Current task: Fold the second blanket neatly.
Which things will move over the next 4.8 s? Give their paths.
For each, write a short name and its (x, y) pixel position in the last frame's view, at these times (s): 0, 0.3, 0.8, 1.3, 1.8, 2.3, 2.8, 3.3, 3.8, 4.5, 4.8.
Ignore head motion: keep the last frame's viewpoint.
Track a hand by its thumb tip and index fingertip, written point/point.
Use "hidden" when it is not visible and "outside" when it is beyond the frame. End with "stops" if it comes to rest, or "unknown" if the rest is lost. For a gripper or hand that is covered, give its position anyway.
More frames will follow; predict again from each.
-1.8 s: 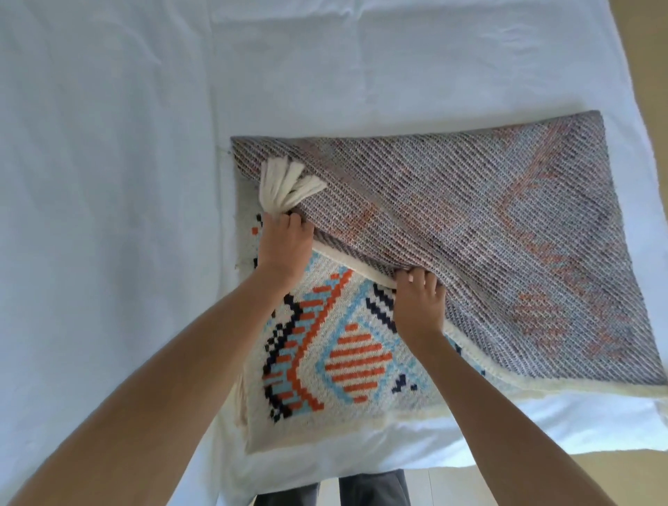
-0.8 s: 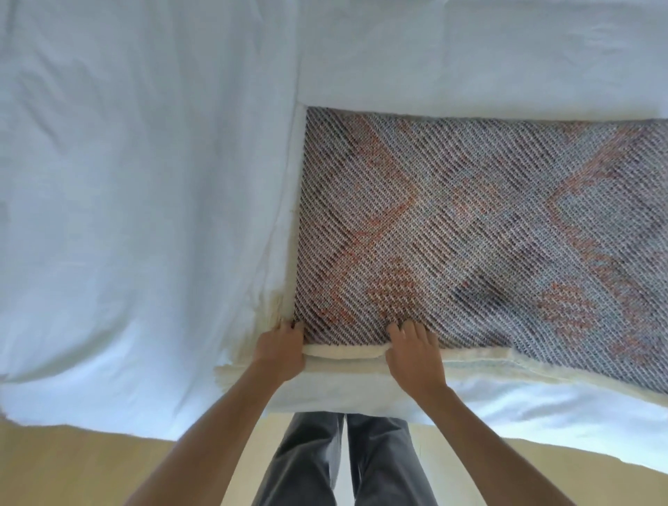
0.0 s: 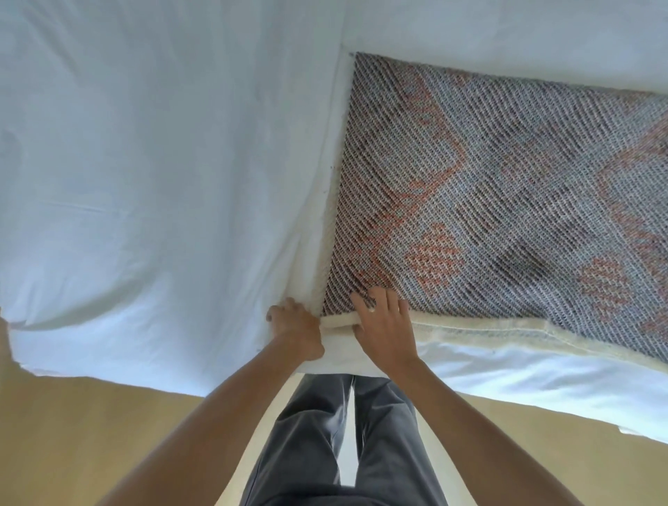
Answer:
patterned knit blanket with cream tassels: (506, 203) (503, 204) (520, 211) (514, 209) (521, 213) (522, 214) (536, 217) (552, 215) (567, 223) (516, 217) (460, 206)
left hand: (313, 338)/(301, 326) (307, 341)/(297, 321) (309, 323)/(320, 306) (381, 327)/(390, 308) (398, 345)/(408, 329) (488, 354)/(499, 339) (585, 349)/(591, 336) (639, 341)/(637, 321) outside (484, 197)/(484, 189) (394, 197)/(390, 190)
right hand: (368, 327)/(363, 301) (366, 320)/(360, 311) (352, 330)/(343, 316) (520, 349)/(508, 316) (523, 354)/(511, 334) (622, 360)/(613, 352) outside outside outside (475, 319)/(481, 312) (390, 308)/(393, 299)

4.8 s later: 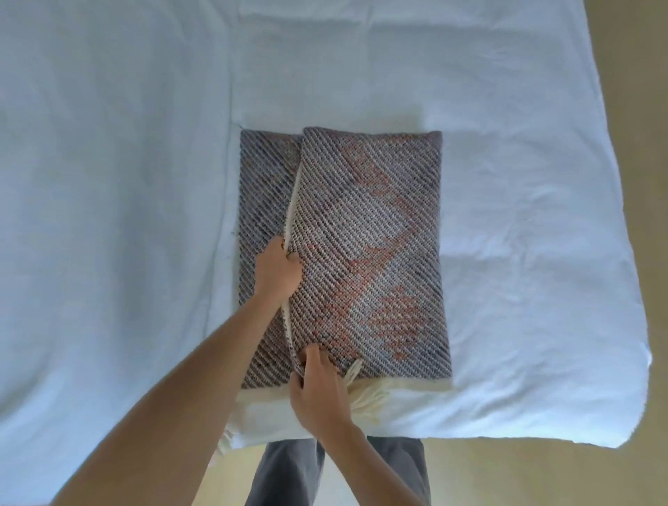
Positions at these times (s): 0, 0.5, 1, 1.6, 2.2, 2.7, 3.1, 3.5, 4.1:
patterned knit blanket with cream tassels: (350, 256) (335, 256) (338, 253) (338, 250) (335, 244) (340, 244) (330, 260) (331, 249) (326, 246)
left hand: (290, 254)/(288, 247) (251, 253)/(254, 244) (259, 361)/(248, 357) (219, 391)/(219, 373) (230, 376)/(229, 377) (233, 306)/(237, 303) (247, 239)/(244, 239) (256, 195)/(255, 196) (265, 136)/(255, 142)
right hand: (295, 368)/(297, 359) (246, 371)/(247, 363) (277, 370)/(270, 356) (265, 346)/(246, 328) (244, 325)/(227, 315) (258, 233)/(250, 224) (275, 184)/(258, 168) (276, 138)/(272, 126) (334, 151)/(333, 137)

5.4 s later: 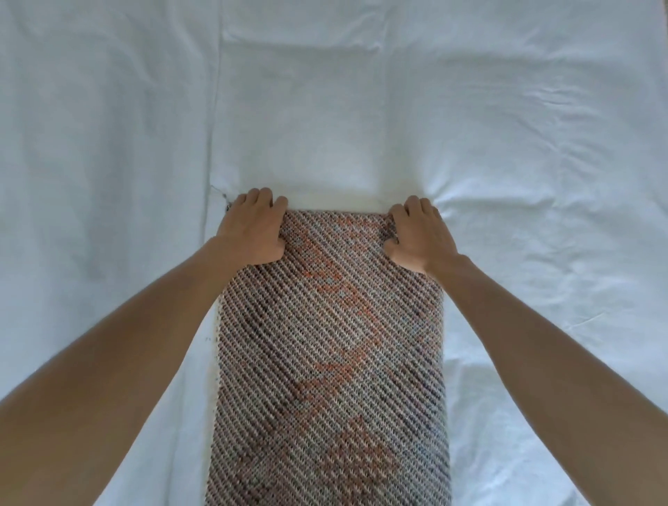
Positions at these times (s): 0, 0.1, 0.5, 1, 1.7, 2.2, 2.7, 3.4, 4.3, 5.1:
patterned knit blanket with cream tassels: (331, 360) (330, 362) (330, 397) (329, 471) (327, 462) (322, 482) (322, 482) (322, 482) (328, 475) outside
left hand: (277, 241)/(279, 208) (272, 240)/(277, 210) (252, 267)/(253, 242) (240, 492)/(250, 444) outside (309, 425)/(282, 380) (271, 444)/(241, 398) (320, 474)/(300, 424) (243, 453)/(207, 438) outside/(201, 492)
right hand: (389, 240)/(395, 217) (389, 237)/(397, 219) (411, 258)/(424, 245) (433, 486)/(432, 458) outside (330, 433)/(350, 386) (389, 439)/(411, 393) (331, 474)/(348, 422) (415, 466)/(447, 433) outside

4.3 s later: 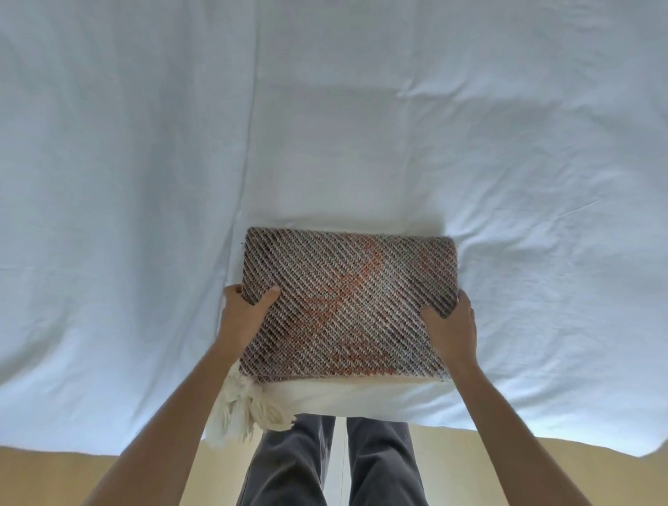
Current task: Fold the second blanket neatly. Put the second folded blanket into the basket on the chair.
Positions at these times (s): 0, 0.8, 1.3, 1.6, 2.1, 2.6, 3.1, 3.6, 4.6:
patterned knit blanket with cream tassels: (350, 307) (342, 325) (304, 419) outside outside outside outside outside outside
left hand: (281, 285)/(249, 286) (264, 306)/(253, 289) (162, 432)/(172, 390) outside outside outside outside outside outside
right hand: (422, 307)/(450, 291) (420, 320)/(427, 313) (421, 369)/(422, 342) (390, 412)/(389, 351) outside outside outside outside outside

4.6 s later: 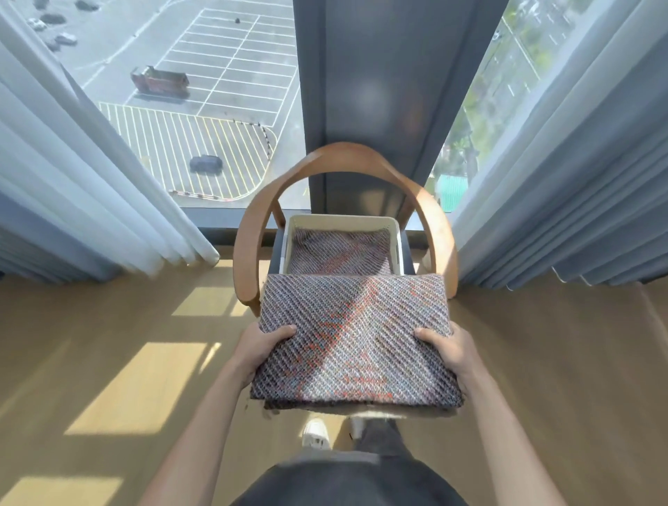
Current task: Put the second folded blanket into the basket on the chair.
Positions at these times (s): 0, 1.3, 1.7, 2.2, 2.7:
patterned knit blanket with cream tassels: (356, 340) (375, 209) (342, 245) (342, 242) (342, 257)
left hand: (298, 328)/(290, 322) (335, 203)/(327, 203) (303, 244)/(297, 242) (318, 246)/(308, 233) (317, 259)/(307, 245)
right hand: (414, 332)/(421, 326) (412, 203)/(420, 197) (378, 242)/(381, 240) (367, 244)/(365, 234) (361, 259)/(368, 250)

